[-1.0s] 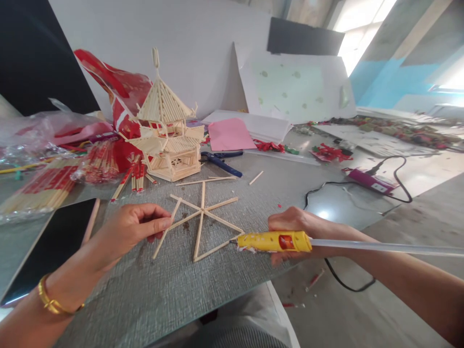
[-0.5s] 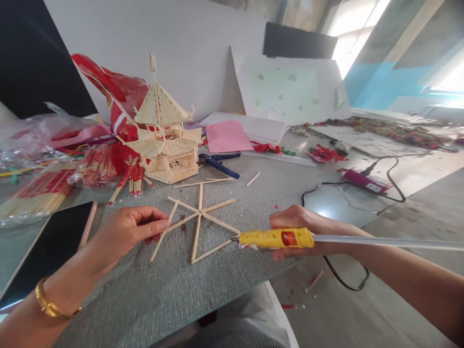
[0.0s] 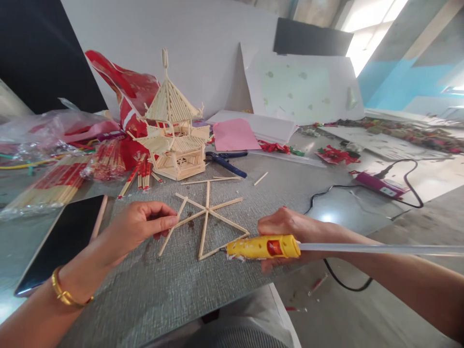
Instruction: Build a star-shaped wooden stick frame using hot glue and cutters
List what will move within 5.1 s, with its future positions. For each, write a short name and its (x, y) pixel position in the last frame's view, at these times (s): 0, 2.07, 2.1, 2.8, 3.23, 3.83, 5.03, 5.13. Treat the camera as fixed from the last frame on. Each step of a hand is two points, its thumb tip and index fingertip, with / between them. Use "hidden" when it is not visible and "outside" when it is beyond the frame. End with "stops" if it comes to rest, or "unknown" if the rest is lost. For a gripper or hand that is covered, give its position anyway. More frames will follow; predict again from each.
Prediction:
yellow hot glue gun: (265, 247) (268, 158) (269, 157) (276, 166) (281, 184) (295, 237) (296, 222) (295, 201)
short wooden stick: (173, 227) (231, 236) (231, 236) (202, 234) (200, 238) (196, 239) (201, 240) (203, 240)
left hand: (180, 221)/(176, 225) (232, 234)/(230, 247) (232, 234)/(230, 246) (213, 227)/(204, 233) (209, 231)/(202, 237) (206, 233)/(199, 240) (210, 235)/(204, 241) (213, 234)/(208, 241)
right hand: (268, 275)/(279, 250) (269, 175)/(263, 173) (268, 178)/(261, 176) (287, 172)/(280, 167) unknown

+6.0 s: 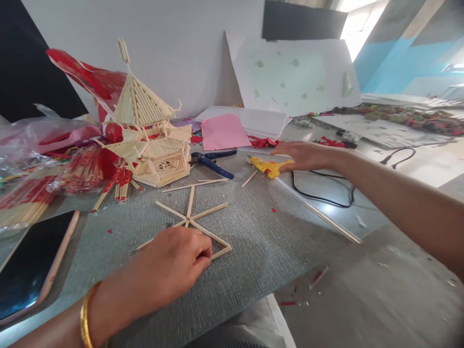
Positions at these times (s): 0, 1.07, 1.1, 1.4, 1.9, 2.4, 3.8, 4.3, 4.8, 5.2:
short wooden stick: (211, 257) (213, 256) (213, 256) (213, 256) (203, 262) (202, 262) (198, 262) (196, 264) (198, 264) (201, 264)
left hand: (204, 257)/(205, 270) (204, 255)/(209, 267) (204, 255)/(209, 268) (202, 255)/(209, 268) (198, 252)/(202, 259) (176, 271)/(182, 279) (160, 238)/(164, 236) (164, 236)/(164, 241) (162, 214)/(172, 211) (172, 213)/(173, 214)
right hand: (276, 166)/(271, 156) (236, 244)/(228, 252) (236, 245)/(228, 252) (236, 247)/(231, 253) (239, 248)/(233, 256) (235, 248)/(232, 255) (224, 255)/(217, 252) (215, 257)/(210, 260) (218, 258)/(213, 261) (222, 250)/(214, 255)

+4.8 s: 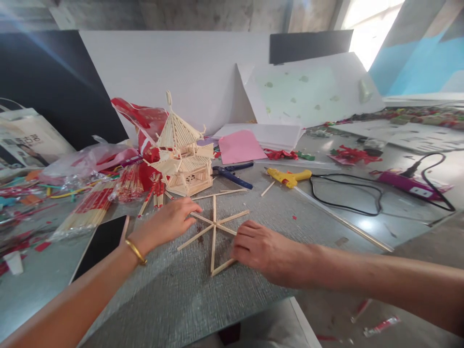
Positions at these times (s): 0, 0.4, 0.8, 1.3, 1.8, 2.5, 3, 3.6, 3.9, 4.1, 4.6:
short wooden stick: (227, 264) (230, 263) (235, 260) (234, 260) (235, 260) (235, 264) (234, 265) (236, 266) stops
left hand: (194, 220)/(201, 217) (202, 219)/(202, 220) (207, 227)/(207, 233) (206, 227)/(211, 233) (201, 221)/(205, 220) (201, 218)/(202, 225) (205, 220)/(203, 227) (206, 220)/(209, 227) (205, 220)/(209, 228) (207, 222)/(210, 229) (210, 221)/(213, 228)
right hand: (245, 258)/(241, 262) (248, 251)/(242, 256) (226, 220)/(228, 222) (224, 223)/(228, 225) (232, 214)/(233, 218) (227, 220)/(225, 225) (225, 225)/(229, 228) (219, 214)/(218, 216) (221, 216)/(221, 218) (221, 217)/(219, 219) (220, 217)/(221, 225)

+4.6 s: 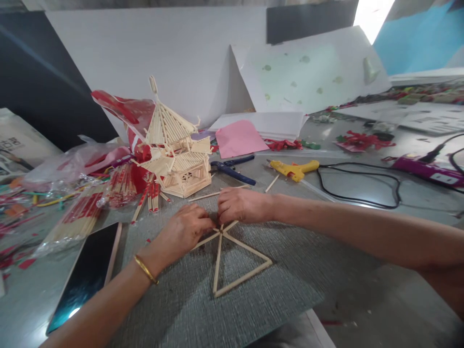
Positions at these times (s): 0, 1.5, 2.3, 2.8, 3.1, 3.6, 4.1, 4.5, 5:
star-shaped wooden stick frame: (221, 232) (221, 233) (222, 234) (221, 235) (220, 239) (223, 244) (220, 224) (219, 201) (224, 212)
short wooden stick: (244, 278) (244, 279) (246, 281) (243, 285) (243, 286) (243, 294) (227, 243) (218, 188) (220, 169)
left hand: (211, 225)/(215, 232) (211, 228)/(216, 229) (208, 229)/(210, 231) (197, 254)/(191, 257) (194, 249)/(189, 257) (196, 257)/(193, 265) (192, 233)/(190, 240) (190, 212)/(184, 219) (184, 216)/(178, 227)
right hand: (222, 220)/(223, 228) (229, 219)/(218, 220) unknown

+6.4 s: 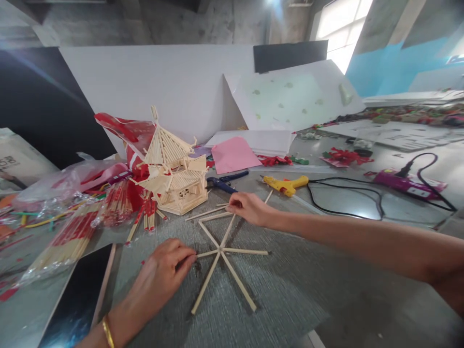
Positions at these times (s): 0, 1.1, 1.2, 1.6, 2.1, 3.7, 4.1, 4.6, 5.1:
star-shaped wooden stick frame: (220, 249) (221, 254) (221, 255) (221, 255) (221, 256) (223, 260) (222, 257) stops
left hand: (195, 256)/(197, 260) (205, 229)/(208, 232) (205, 232)/(207, 236) (201, 237)/(202, 242) (197, 227)/(199, 227) (206, 248)/(209, 241) (202, 246)/(206, 242) (207, 241)/(211, 234) (204, 251)/(210, 246)
right hand: (227, 209)/(231, 211) (230, 211)/(234, 215) (231, 210)/(235, 215) (237, 203)/(238, 208) (261, 188)/(274, 196) unknown

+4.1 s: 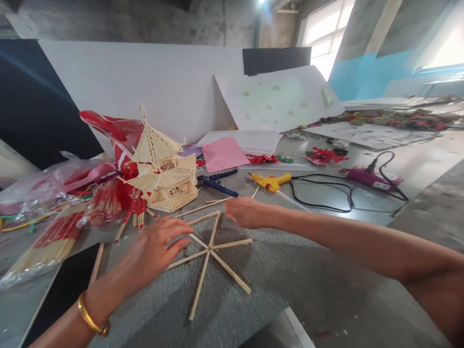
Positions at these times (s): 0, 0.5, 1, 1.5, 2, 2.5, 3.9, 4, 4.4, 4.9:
left hand: (190, 238)/(194, 235) (196, 234)/(200, 228) (193, 243)/(199, 239) (197, 248)/(200, 246) (200, 252)/(207, 244) (204, 253)/(209, 244) (212, 261)/(218, 248) (212, 262)/(218, 248) (212, 261)/(219, 248) (213, 268)/(222, 255)
right hand: (231, 216)/(233, 219) (248, 171)/(257, 174) unknown

